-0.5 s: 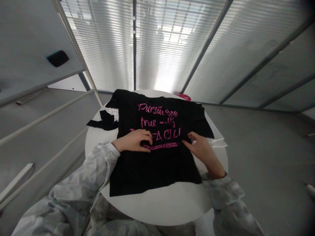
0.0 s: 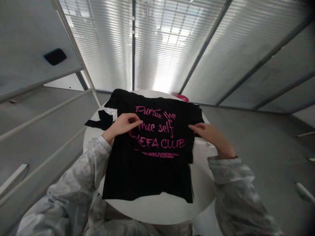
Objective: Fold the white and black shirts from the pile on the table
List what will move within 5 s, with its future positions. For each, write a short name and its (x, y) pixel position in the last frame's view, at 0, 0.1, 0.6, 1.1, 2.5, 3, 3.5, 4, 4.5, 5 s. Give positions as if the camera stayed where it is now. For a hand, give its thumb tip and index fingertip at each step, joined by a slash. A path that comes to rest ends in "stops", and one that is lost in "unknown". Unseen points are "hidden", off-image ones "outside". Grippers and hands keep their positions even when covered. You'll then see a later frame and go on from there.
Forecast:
black T-shirt with pink lettering: (157, 142) (157, 141) (156, 141) (152, 135) (151, 136) (149, 135) (148, 134) (148, 135) (151, 135) (155, 138)
left hand: (141, 124)/(138, 125) (134, 115)/(128, 118) (124, 117)/(119, 113) (123, 111)/(122, 108) (158, 127)/(159, 133) (158, 123)/(157, 126) (153, 113)/(151, 120) (156, 144)/(163, 134) (171, 152)/(179, 154) (177, 151)/(177, 149)
right hand: (188, 128)/(195, 131) (182, 125)/(190, 129) (184, 123)/(187, 123) (189, 120)/(188, 123) (186, 124)/(186, 124) (186, 124)/(185, 124) (186, 124)/(186, 124) (186, 124)/(186, 124) (190, 121)/(189, 122) (194, 119)/(192, 121)

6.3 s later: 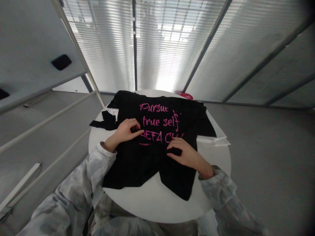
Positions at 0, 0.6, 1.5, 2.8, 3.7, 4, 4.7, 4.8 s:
left hand: (144, 132)/(139, 130) (131, 130)/(131, 127) (118, 90)/(116, 92) (137, 87)/(135, 86) (149, 103)/(147, 95) (149, 106)/(146, 99) (163, 157)/(176, 143) (162, 158)/(176, 144)
right hand: (167, 154)/(167, 151) (197, 140)/(195, 141) (211, 104)/(212, 103) (184, 96)/(185, 96) (170, 104)/(174, 99) (170, 109)/(173, 103) (185, 114)/(183, 111) (188, 113)/(186, 110)

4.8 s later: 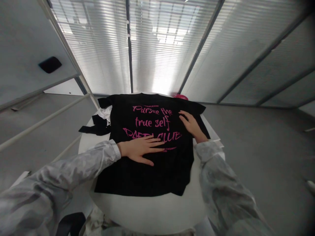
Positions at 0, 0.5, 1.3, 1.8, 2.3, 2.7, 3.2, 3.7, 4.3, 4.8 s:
left hand: (153, 165)/(166, 150) (180, 182)/(178, 176) (185, 197)/(188, 191) (169, 158)/(177, 156) (175, 176)/(177, 173) (186, 175)/(186, 174) (205, 213)/(207, 214) (180, 178)/(174, 168) (177, 192)/(176, 183) (175, 195)/(178, 188)
right hand: (180, 117)/(178, 114) (179, 118)/(177, 115) (181, 116)/(177, 116) (180, 118)/(177, 117) (180, 118)/(177, 118) (180, 118)/(177, 117) (180, 118)/(176, 118) (186, 133)/(187, 130) (187, 135)/(189, 137) (197, 136)/(199, 139)

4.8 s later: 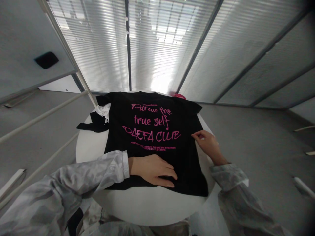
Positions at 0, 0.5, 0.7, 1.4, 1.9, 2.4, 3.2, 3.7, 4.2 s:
black T-shirt with pink lettering: (152, 136) (151, 136) (152, 135) (152, 137) (149, 137) (147, 142) stops
left hand: (173, 187)/(176, 181) (140, 153)/(148, 138) (132, 156)/(142, 138) (108, 183)/(106, 168) (109, 167)/(103, 171) (112, 163)/(105, 164) (107, 93)/(102, 96) (104, 91)/(101, 93) (109, 100)/(104, 99)
right hand: (194, 132)/(196, 136) (191, 131)/(194, 133) (192, 130)/(195, 132) (191, 138)/(197, 137) (187, 136)/(192, 131) (188, 134)/(191, 131) (173, 117)/(172, 116) stops

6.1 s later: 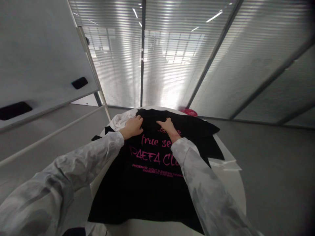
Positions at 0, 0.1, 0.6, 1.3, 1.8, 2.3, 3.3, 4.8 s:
left hand: (141, 127)/(142, 123) (140, 127)/(140, 122) (144, 124)/(144, 122) (139, 143)/(136, 142) (140, 143)/(135, 140) (142, 128)/(136, 129) (144, 128)/(139, 129) (145, 118)/(143, 111)
right hand: (157, 122)/(164, 119) (156, 123)/(163, 118) (165, 123)/(166, 113) (157, 129)/(156, 128) (126, 166)/(124, 165) (158, 165)/(151, 166) (171, 116)/(172, 115) (139, 150)/(141, 145)

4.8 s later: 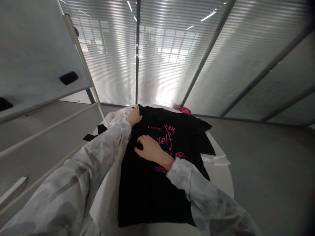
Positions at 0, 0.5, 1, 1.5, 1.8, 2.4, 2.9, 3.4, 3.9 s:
left hand: (142, 116)/(139, 108) (148, 123)/(149, 120) (146, 127)/(146, 122) stops
right hand: (135, 148)/(138, 144) (144, 151)/(145, 139) (122, 198)/(124, 193) (109, 227)/(102, 204) outside/(120, 212) (129, 225)/(127, 217) outside/(109, 235) (145, 230)/(139, 223) outside/(149, 235)

